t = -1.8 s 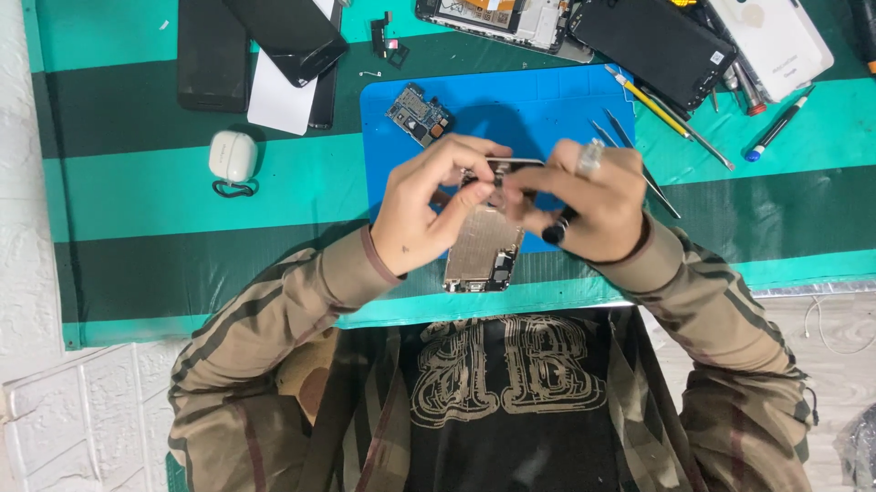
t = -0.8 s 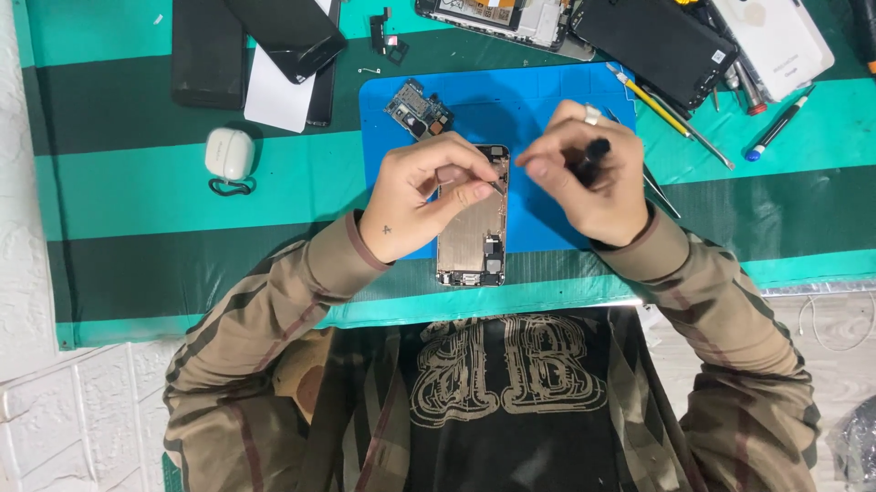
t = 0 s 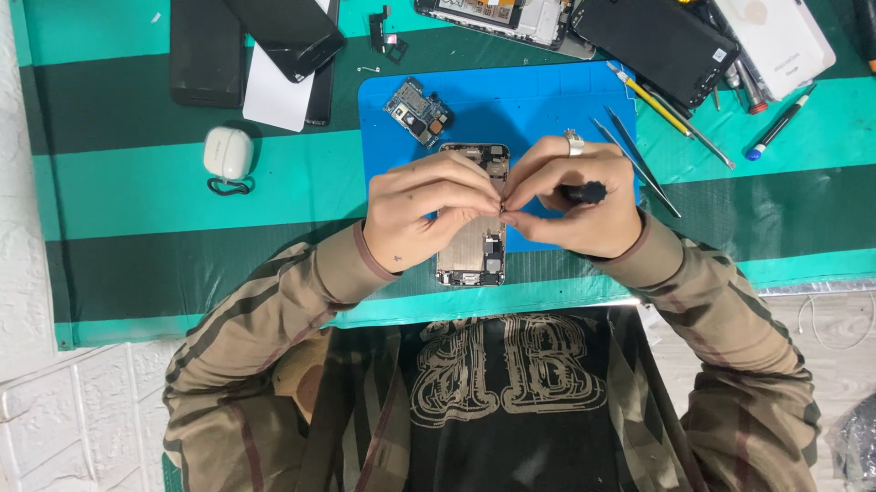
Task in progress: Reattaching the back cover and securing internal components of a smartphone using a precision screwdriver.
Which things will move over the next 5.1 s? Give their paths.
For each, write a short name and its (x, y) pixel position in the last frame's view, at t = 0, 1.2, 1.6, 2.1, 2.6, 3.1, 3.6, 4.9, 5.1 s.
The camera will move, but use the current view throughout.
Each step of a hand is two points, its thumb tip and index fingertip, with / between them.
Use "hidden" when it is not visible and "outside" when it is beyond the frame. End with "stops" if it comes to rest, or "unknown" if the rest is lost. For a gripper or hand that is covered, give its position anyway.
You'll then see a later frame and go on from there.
black precision screwdriver: (582, 193) (591, 234) (592, 234) (571, 247) (591, 218) (585, 215) (556, 230) (562, 214) (569, 201)
small black phone component: (501, 209) (503, 200) (503, 197) (502, 198) (503, 199) (500, 197) (488, 191) (487, 185) (493, 177)
left hand: (493, 199)/(498, 214) (492, 204)/(491, 188) (490, 202)/(495, 189) (495, 204)/(497, 195) (487, 201)/(495, 200) (481, 189)/(500, 196) (476, 192)/(473, 183) (473, 189)/(487, 177) (478, 183)/(496, 170)
right hand: (498, 206)/(511, 208) (498, 200)/(502, 192) (505, 199)/(509, 197) (516, 190)/(508, 193) (507, 196)/(505, 196) (504, 197)/(499, 191) (498, 189)/(496, 190) (493, 186)/(488, 183) (501, 176)/(496, 174)

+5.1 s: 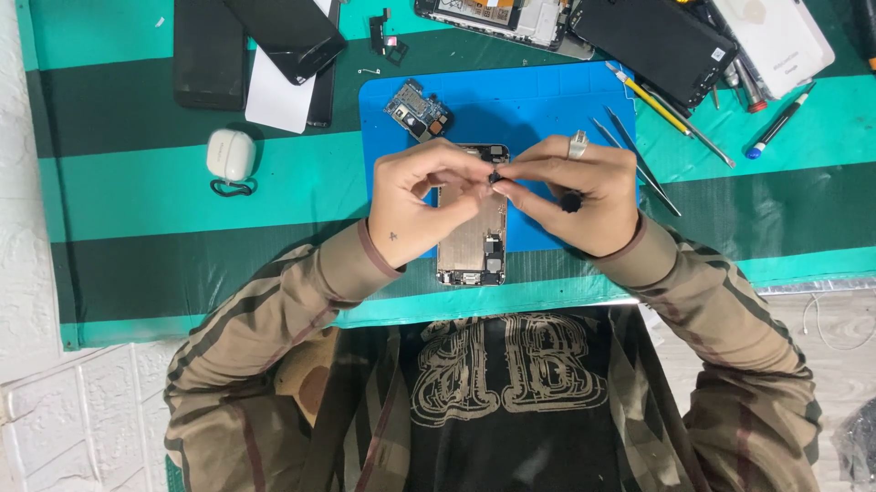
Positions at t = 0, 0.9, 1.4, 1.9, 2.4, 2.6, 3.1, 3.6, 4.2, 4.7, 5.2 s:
black precision screwdriver: (568, 200) (578, 212) (583, 213) (577, 220) (568, 256) (556, 251) (535, 249) (537, 244) (539, 244) (535, 245) (525, 254)
small black phone component: (493, 176) (494, 184) (496, 183) (492, 191) (500, 198) (493, 202) (485, 205) (486, 204) (488, 207) (488, 200) hidden
left hand: (477, 182)/(495, 169) (478, 181)/(491, 176) (480, 181)/(493, 175) (476, 183)/(492, 183) (480, 188)/(496, 197) (475, 187)/(486, 204) (470, 193)/(472, 208) (474, 196)/(471, 209) (482, 201)/(474, 212) (479, 191)/(471, 204) (473, 198)/(460, 209)
right hand: (500, 175)/(496, 173) (498, 185)/(500, 187) (496, 184)/(500, 185) (492, 193)/(495, 195) (523, 191)/(511, 204) (523, 195)/(506, 204) (505, 200)/(499, 205) (505, 196)/(496, 203) (506, 193)/(497, 203) (503, 191)/(499, 199) (508, 204)/(522, 218)

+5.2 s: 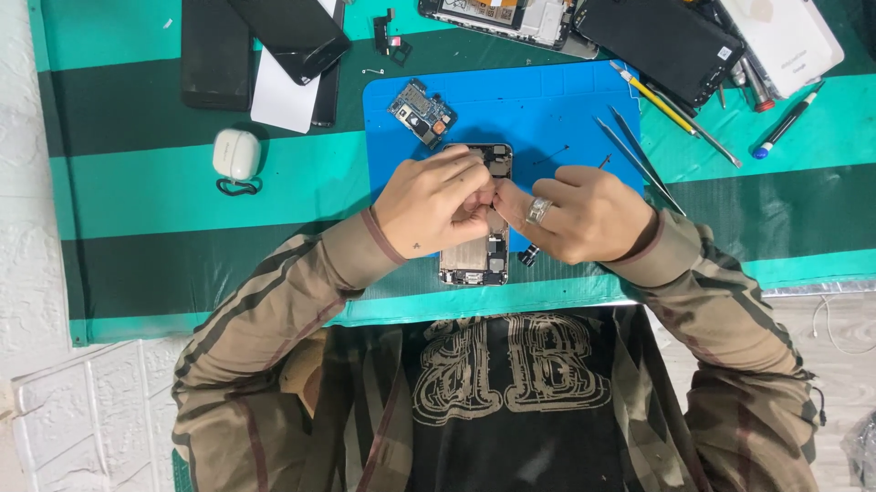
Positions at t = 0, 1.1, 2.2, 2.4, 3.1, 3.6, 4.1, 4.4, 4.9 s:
black precision screwdriver: (530, 253) (549, 237) (591, 153) (571, 154) (566, 156) (568, 154) (576, 148) (583, 146) (579, 164)
small black phone component: hidden (492, 203) (537, 130) stops
left hand: (478, 198)/(464, 208) (478, 198)/(472, 212) (471, 181)/(469, 179) (474, 179)/(479, 187) (476, 181)/(481, 189) (480, 180)/(486, 185) (492, 178)/(477, 189) (497, 180)/(491, 186) (502, 188)/(491, 192)
right hand: (513, 204)/(527, 217) (508, 211)/(500, 207) (618, 132)/(576, 154) (573, 138)/(557, 168) (566, 136)/(553, 168) (571, 131)/(557, 166) (579, 126)/(563, 164) (592, 123)/(572, 158) (572, 148)/(560, 177)

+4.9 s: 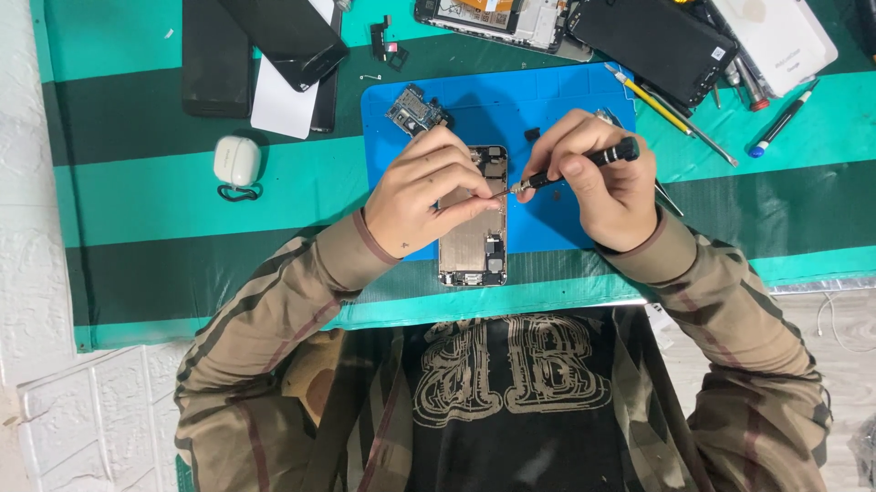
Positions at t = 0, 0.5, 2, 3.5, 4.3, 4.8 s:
black precision screwdriver: (572, 167) (566, 181) (565, 197) (573, 175) (562, 170) (459, 119)
left hand: (497, 191)/(487, 196) (491, 182)/(484, 191) (478, 181)/(474, 196) (486, 183)/(489, 194) (481, 178)/(483, 191) (452, 148)/(444, 158)
right hand: (565, 151)/(554, 180) (540, 177)/(535, 186) (531, 196)/(528, 193) (558, 166)/(551, 174) (538, 160)/(534, 165) (436, 140)/(450, 85)

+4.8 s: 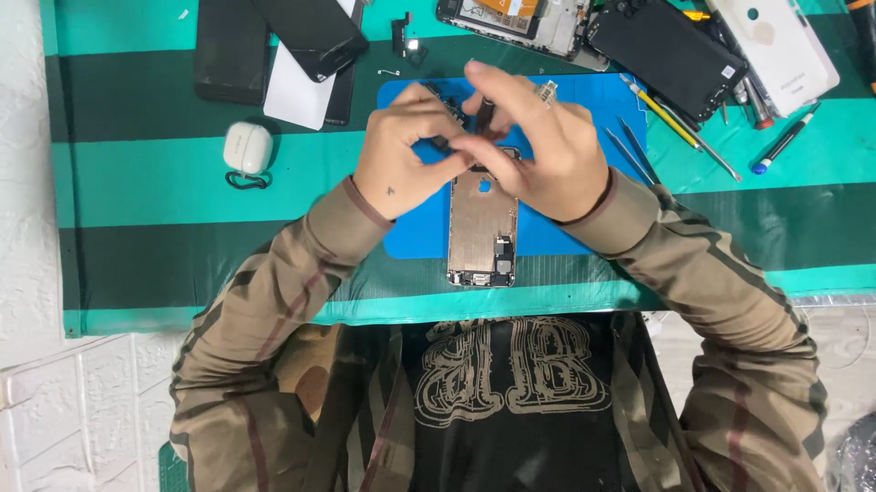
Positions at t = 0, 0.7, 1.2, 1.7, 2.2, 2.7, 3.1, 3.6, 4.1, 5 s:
black precision screwdriver: (485, 116) (464, 126) (465, 124) (464, 129) (463, 131) (463, 131) (462, 132) (462, 132) (460, 126) (458, 114)
left hand: (470, 146)/(461, 155) (430, 122)/(459, 141) (432, 129)/(462, 145) (432, 132)/(466, 144) (432, 133)/(466, 143) (465, 148)/(467, 145) (462, 146)/(462, 149) (468, 150)/(459, 143) (443, 136)/(461, 138) (448, 145)/(460, 139)
right hand: (457, 137)/(481, 81) (463, 150)/(467, 117) (463, 147)/(468, 109) (462, 147)/(464, 112) (461, 146)/(460, 111) (458, 156)/(459, 124) (457, 152)/(461, 117) (480, 129)/(454, 106) (466, 131)/(452, 114) (456, 129)/(458, 105)

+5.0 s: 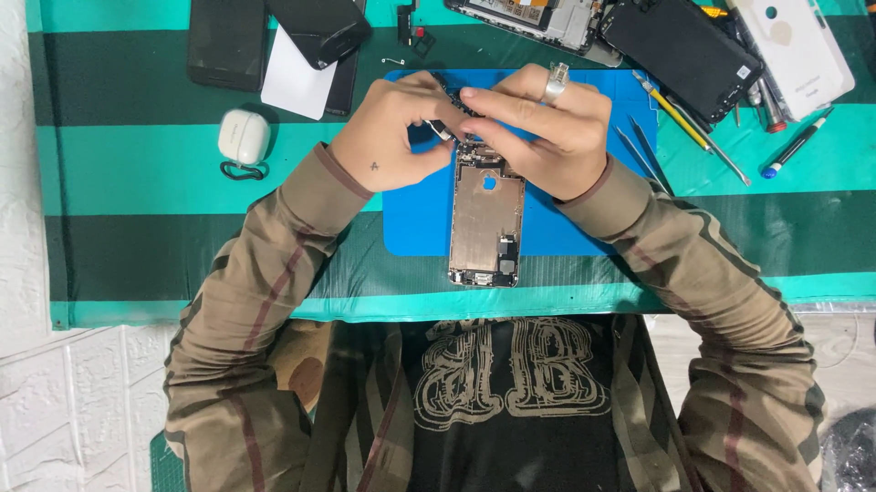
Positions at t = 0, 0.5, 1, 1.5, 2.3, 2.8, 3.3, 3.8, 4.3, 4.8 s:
black precision screwdriver: (467, 109) (467, 115) (466, 120) (471, 121) (469, 129) stops
left hand: (453, 140)/(466, 135) (473, 143)/(463, 141) (469, 137)/(463, 136) stops
right hand: (464, 124)/(467, 100) (461, 134)/(464, 110) (471, 127)/(463, 105) (470, 130)/(464, 99) (476, 124)/(460, 104) (485, 118)/(469, 102) (477, 118)/(466, 102) (478, 123)/(461, 103) (480, 122)/(463, 100) (472, 119)/(459, 100)

